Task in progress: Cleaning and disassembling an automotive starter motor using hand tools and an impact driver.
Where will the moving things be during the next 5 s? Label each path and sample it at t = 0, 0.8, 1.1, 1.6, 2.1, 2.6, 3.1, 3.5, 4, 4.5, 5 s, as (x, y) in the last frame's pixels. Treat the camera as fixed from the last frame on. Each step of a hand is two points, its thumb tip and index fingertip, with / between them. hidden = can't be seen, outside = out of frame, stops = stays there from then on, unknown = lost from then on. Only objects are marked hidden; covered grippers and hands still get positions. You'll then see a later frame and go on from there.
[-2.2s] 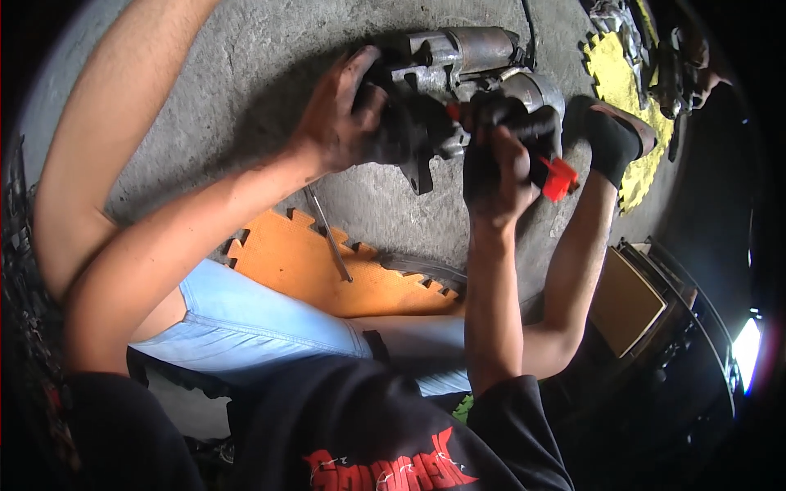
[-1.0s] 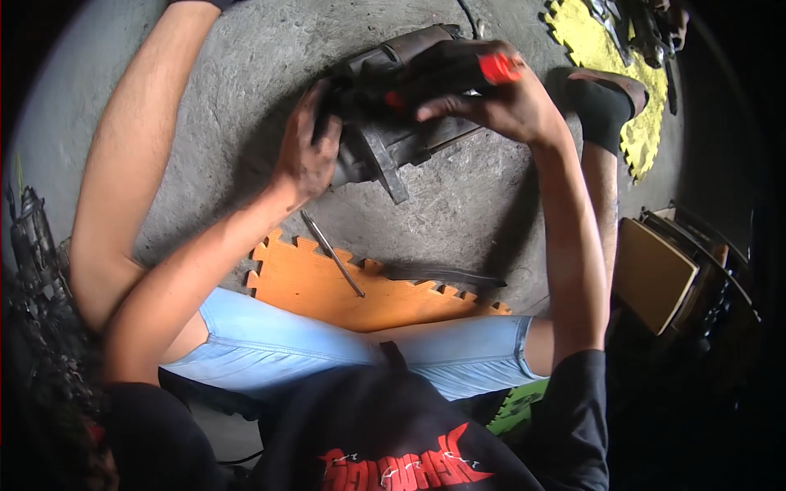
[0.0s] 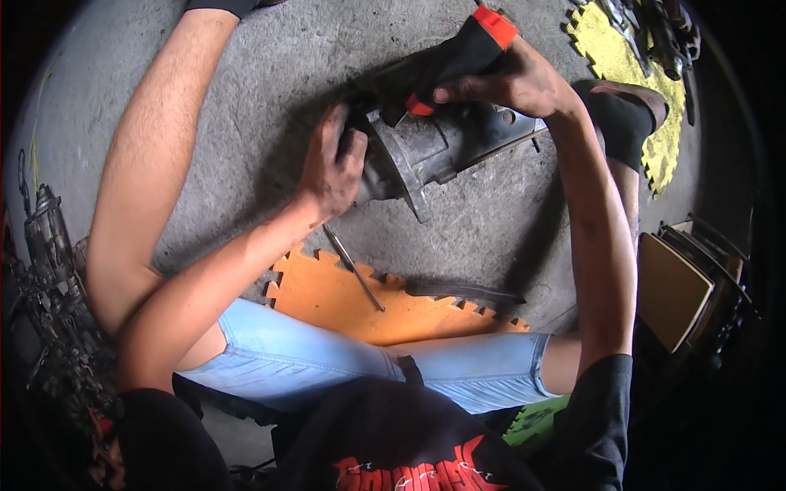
black and red handheld tool: (462, 58) (450, 52) (458, 54) (504, 153) (501, 138) (492, 155) (484, 165) (498, 162) (478, 157) (490, 177) (499, 180)
right hand: (448, 97)/(440, 71) (435, 96)/(422, 74) (446, 96)/(428, 73) (472, 168)/(455, 143) (475, 158)/(455, 138) (467, 162)/(448, 140) (468, 169)/(443, 143) (468, 171)/(448, 144) (473, 169)/(453, 141) (465, 179)/(446, 148) (474, 175)/(463, 145)

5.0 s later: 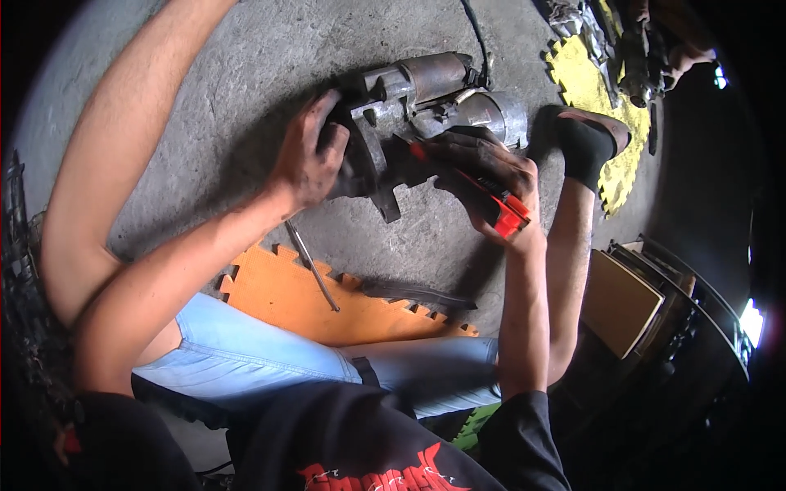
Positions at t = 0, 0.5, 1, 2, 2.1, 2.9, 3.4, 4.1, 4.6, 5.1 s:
black and red handheld tool: (469, 185) (463, 169) (479, 170) (496, 125) (497, 125) (486, 117) (490, 108) (487, 105) (493, 146) (465, 113)
right hand: (446, 178)/(439, 149) (443, 168)/(435, 138) (449, 174)/(443, 147) (471, 117)/(475, 114) (472, 117)/(476, 114) (462, 111)/(465, 108) (461, 106)/(464, 95) (463, 103)/(461, 99) (463, 150)/(462, 124) (445, 135)/(441, 111)

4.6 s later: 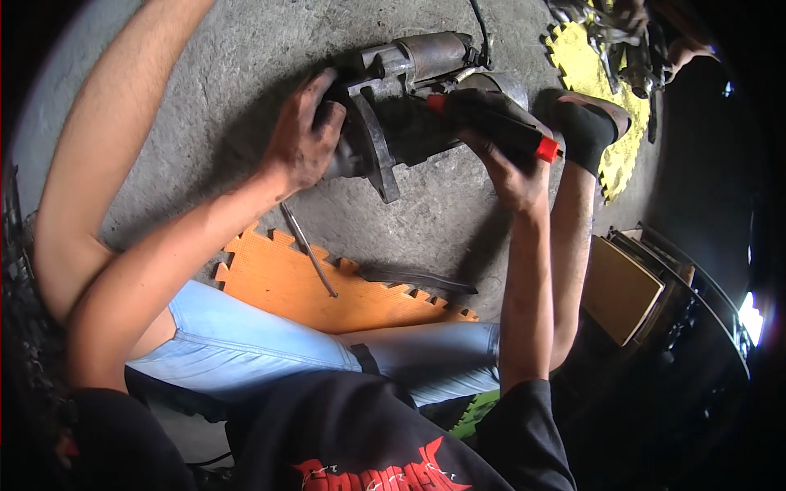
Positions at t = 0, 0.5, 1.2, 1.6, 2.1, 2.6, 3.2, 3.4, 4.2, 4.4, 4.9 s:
black and red handheld tool: (494, 125) (465, 92) (471, 104) (467, 93) (472, 111) (495, 99) (482, 44) (484, 49) (527, 88) (510, 72) (469, 38)
right hand: (463, 129)/(462, 103) (444, 113)/(439, 89) (453, 122)/(443, 104) (460, 105)/(452, 89) (455, 125)/(445, 108) (474, 111)/(473, 94) (474, 72)/(454, 43) (473, 75)/(455, 47) (503, 88)/(502, 81) (474, 88)/(480, 79) (441, 47)/(458, 57)

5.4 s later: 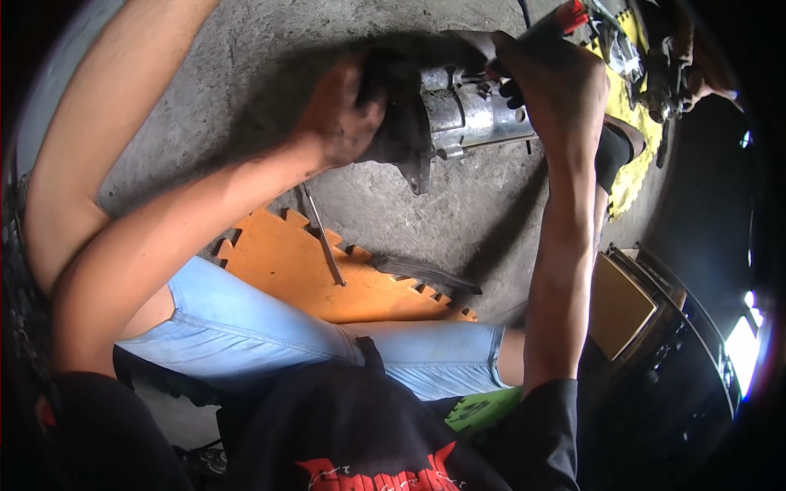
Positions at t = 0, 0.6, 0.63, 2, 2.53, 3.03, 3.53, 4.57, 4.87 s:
black and red handheld tool: (538, 39) (527, 117) (526, 116) (500, 235) (476, 228) (478, 232) (487, 227) (548, 220) (517, 139)
left hand: (371, 92)/(384, 58) (365, 86)/(358, 52) (366, 86)/(360, 52) (356, 72)/(334, 69) (383, 76)/(369, 87) (375, 93)/(341, 84) (380, 81)/(360, 83) (387, 93)/(355, 82) (401, 181)/(381, 70)
right hand: (490, 46)/(506, 53) (497, 128)/(502, 107) (501, 130)/(507, 110) (493, 248)/(495, 236) (464, 248)/(468, 231) (472, 252)/(480, 236) (477, 245)/(484, 225) (525, 231)/(535, 204) (510, 148)/(518, 136)

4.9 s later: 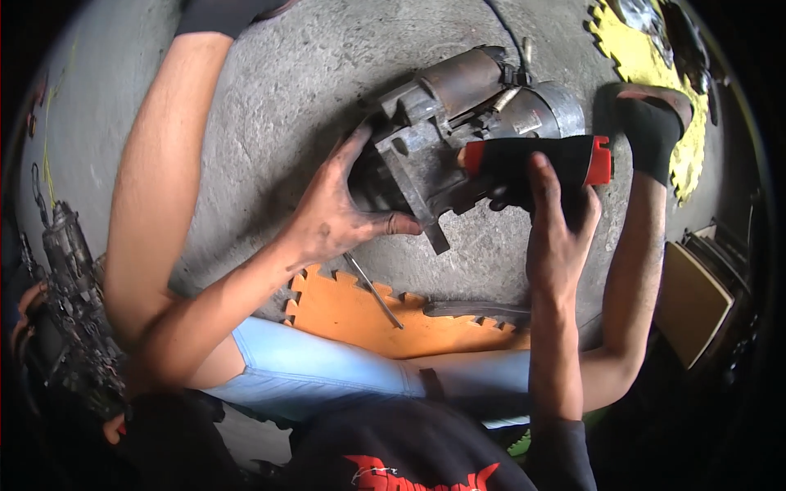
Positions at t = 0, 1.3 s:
black and red handheld tool: (536, 162) (524, 173)
right hand: (528, 176)/(536, 159) (514, 178)/(517, 174)

